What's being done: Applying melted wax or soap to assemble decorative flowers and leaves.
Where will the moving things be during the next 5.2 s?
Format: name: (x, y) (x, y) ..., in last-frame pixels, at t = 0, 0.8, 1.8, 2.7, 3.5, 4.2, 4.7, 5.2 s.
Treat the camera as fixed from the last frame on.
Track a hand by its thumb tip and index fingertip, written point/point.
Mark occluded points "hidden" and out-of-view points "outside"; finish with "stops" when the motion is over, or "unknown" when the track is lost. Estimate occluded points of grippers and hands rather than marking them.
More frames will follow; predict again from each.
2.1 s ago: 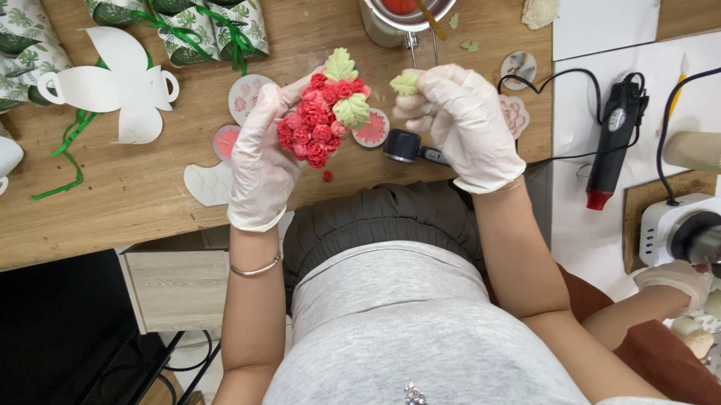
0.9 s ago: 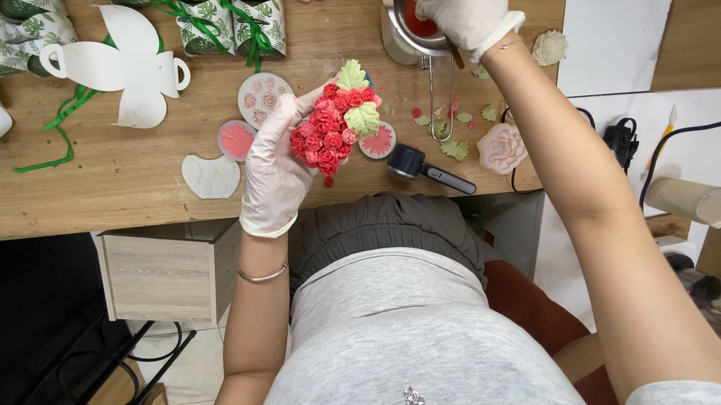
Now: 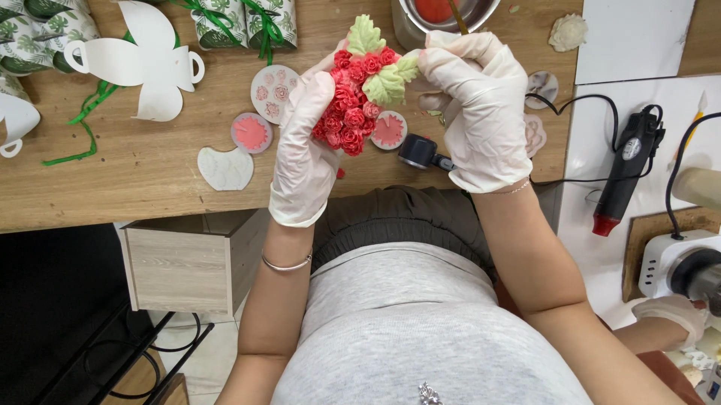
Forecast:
pink block covered with red roses: (353, 96) (358, 96) (363, 97) (345, 115) (356, 125) (356, 119) (342, 118) (328, 110)
small pale green wax leaf: (407, 66) (404, 73) (403, 76) (451, 59) (463, 60) (490, 46) hidden hidden
left hand: (317, 83)/(341, 49) (330, 87)/(340, 56) (344, 89)/(342, 52) (314, 93)/(338, 85) (333, 118)/(367, 93) (341, 103)/(364, 89) (305, 85)/(343, 80) (281, 82)/(326, 79)
right hand: (435, 54)/(441, 49) (433, 59)/(435, 65) (430, 65)/(433, 63) (481, 57)/(489, 47) (489, 63)/(507, 42) (520, 48)/(537, 25) (488, 0)/outside unknown

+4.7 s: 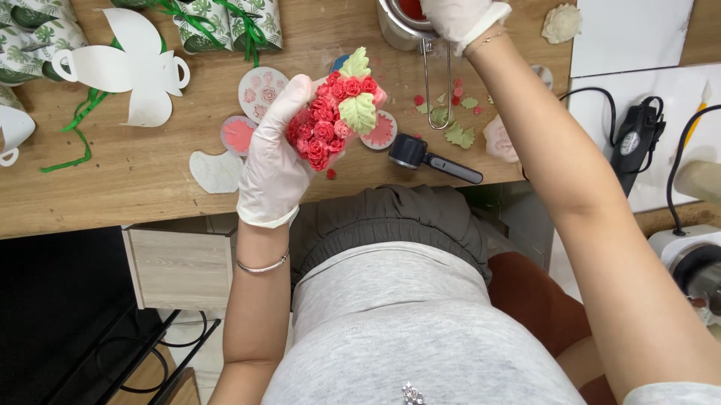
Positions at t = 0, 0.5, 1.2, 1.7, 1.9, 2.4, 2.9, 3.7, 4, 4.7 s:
pink block covered with red roses: (331, 116) (317, 108) (326, 101) (326, 101) (327, 100) (327, 100) (328, 100) (331, 101) (333, 99) (315, 104)
small pale green wax leaf: hidden hidden (372, 82) (376, 80) (378, 79) (379, 77) (379, 76) (387, 75) (386, 74) hidden
left hand: (293, 83)/(332, 78) (269, 81)/(315, 77) (277, 77)/(313, 54) (281, 77)/(318, 47) (284, 75)/(318, 46) (285, 78)/(318, 50) (287, 79)/(320, 49) (291, 80)/(322, 52) (291, 79)/(323, 51) (265, 83)/(300, 70)

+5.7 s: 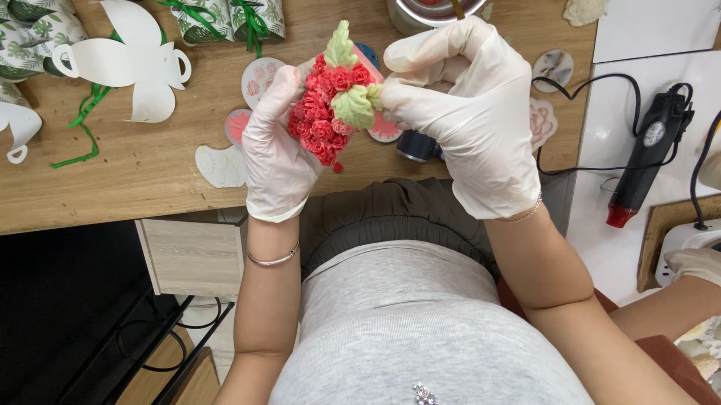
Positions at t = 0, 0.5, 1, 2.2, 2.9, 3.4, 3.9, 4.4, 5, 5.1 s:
pink block covered with red roses: (331, 106) (331, 103) (330, 102) (332, 99) (331, 100) (332, 101) (331, 101) (329, 97) (371, 77) (384, 80)
small pale green wax leaf: (375, 94) (375, 91) (378, 88) (383, 84) (383, 85) (383, 84) (379, 85) (380, 79) (407, 31) (422, 34)
left hand: (279, 78)/(314, 59) (280, 75)/(322, 52) (279, 74)/(322, 50) (283, 72)/(322, 50) (284, 74)/(322, 52) (286, 75)/(323, 50) (284, 75)/(319, 57) (283, 73)/(305, 64) (309, 76)/(346, 51) (326, 78)/(363, 51)
right hand: (384, 94)/(414, 62) (385, 90)/(416, 61) (385, 88)/(415, 59) (390, 88)/(421, 61) (388, 85)/(419, 55) (390, 86)/(422, 59) (390, 78)/(411, 44) (484, 33)/(462, 44) (569, 33)/(551, 35) (563, 38)/(546, 41)

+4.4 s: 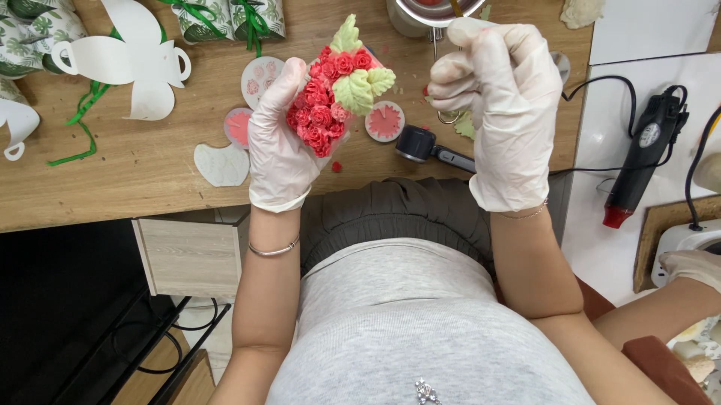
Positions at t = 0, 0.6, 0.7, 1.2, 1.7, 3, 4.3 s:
pink block covered with red roses: (331, 97) (373, 77) (386, 80) (412, 115) (412, 141) (395, 150) (393, 160)
small pale green wax leaf: (382, 80) (409, 32) (424, 34) (458, 98) (453, 142) (446, 141) (442, 174)
small pale green wax leaf: hidden hidden hidden (529, 71) (529, 71) (545, 24) (426, 121)
left hand: (285, 73)/(307, 64) (310, 76)/(348, 51) (328, 78)/(364, 51) (380, 102)/(403, 76) (389, 117)/(408, 108) (363, 127)/(389, 110) (361, 91)/(406, 126)
right hand: (488, 35)/(465, 46) (571, 36)/(552, 38) (564, 41)/(547, 43) (604, 64)/(594, 65) (540, 89)/(543, 79) (560, 33)/(553, 12) (439, 120)/(399, 97)

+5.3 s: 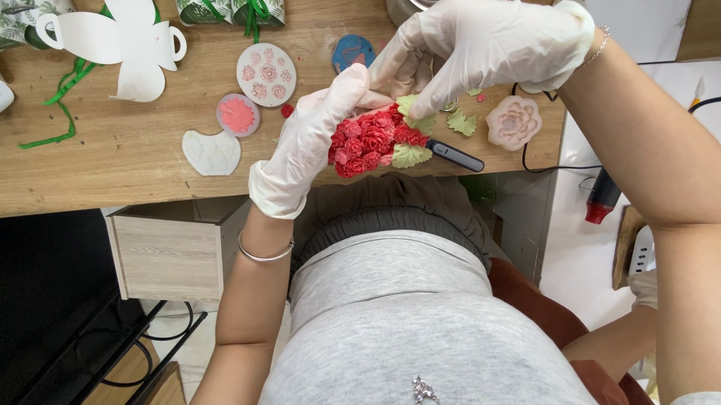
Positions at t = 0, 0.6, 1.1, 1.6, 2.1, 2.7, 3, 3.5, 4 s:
pink block covered with red roses: (375, 139) (375, 140) (373, 141) (367, 136) (346, 108) (351, 106) (353, 108) stops
small pale green wax leaf: (421, 154) (424, 158) (420, 161) (419, 154) (404, 108) (410, 100) (408, 105) (405, 112) (409, 107)
small pale green wax leaf: (407, 105) (415, 88) (402, 92) (402, 69) (407, 57) (393, 53) (391, 56) (396, 66) (404, 69)
left hand: (352, 70)/(388, 103) (346, 69)/(391, 104) (350, 69)/(389, 104) (342, 65)/(387, 98) (305, 62)/(351, 58) (318, 72)/(349, 55) (323, 74)/(351, 60) (334, 80)/(350, 69) (307, 62)/(364, 65)
right hand: (409, 118)/(377, 87) (423, 99)/(382, 70) (413, 85)/(384, 58) (418, 63)/(397, 26) (430, 55)/(418, 14) (417, 59)/(401, 14) (411, 68)/(391, 29) (409, 81)/(389, 41) (414, 74)/(394, 42)

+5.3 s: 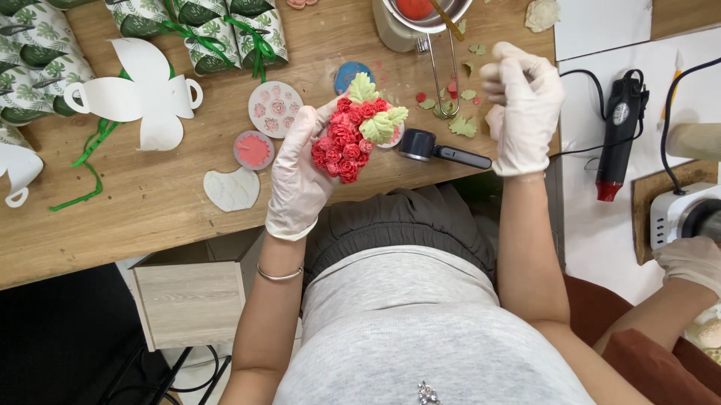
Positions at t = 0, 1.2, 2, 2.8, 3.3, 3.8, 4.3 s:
pink block covered with red roses: (350, 135) (314, 135) (337, 144) (340, 146) stops
small pale green wax leaf: (398, 115) (341, 119) hidden hidden hidden hidden hidden
tiny red wax flower: hidden hidden (472, 53) (381, 111) stops
left hand: (301, 112)/(343, 100) (264, 127)/(299, 106) (276, 135)/(323, 116) (278, 133)/(327, 108) (288, 134)/(330, 104) (288, 135)/(329, 103) (295, 134)/(334, 103)
right hand: (502, 61)/(496, 56) (491, 78)/(493, 66) (475, 54)/(472, 53) (387, 126)/(393, 114) (382, 129)/(383, 100) (384, 132)/(381, 97) (385, 126)/(388, 94)

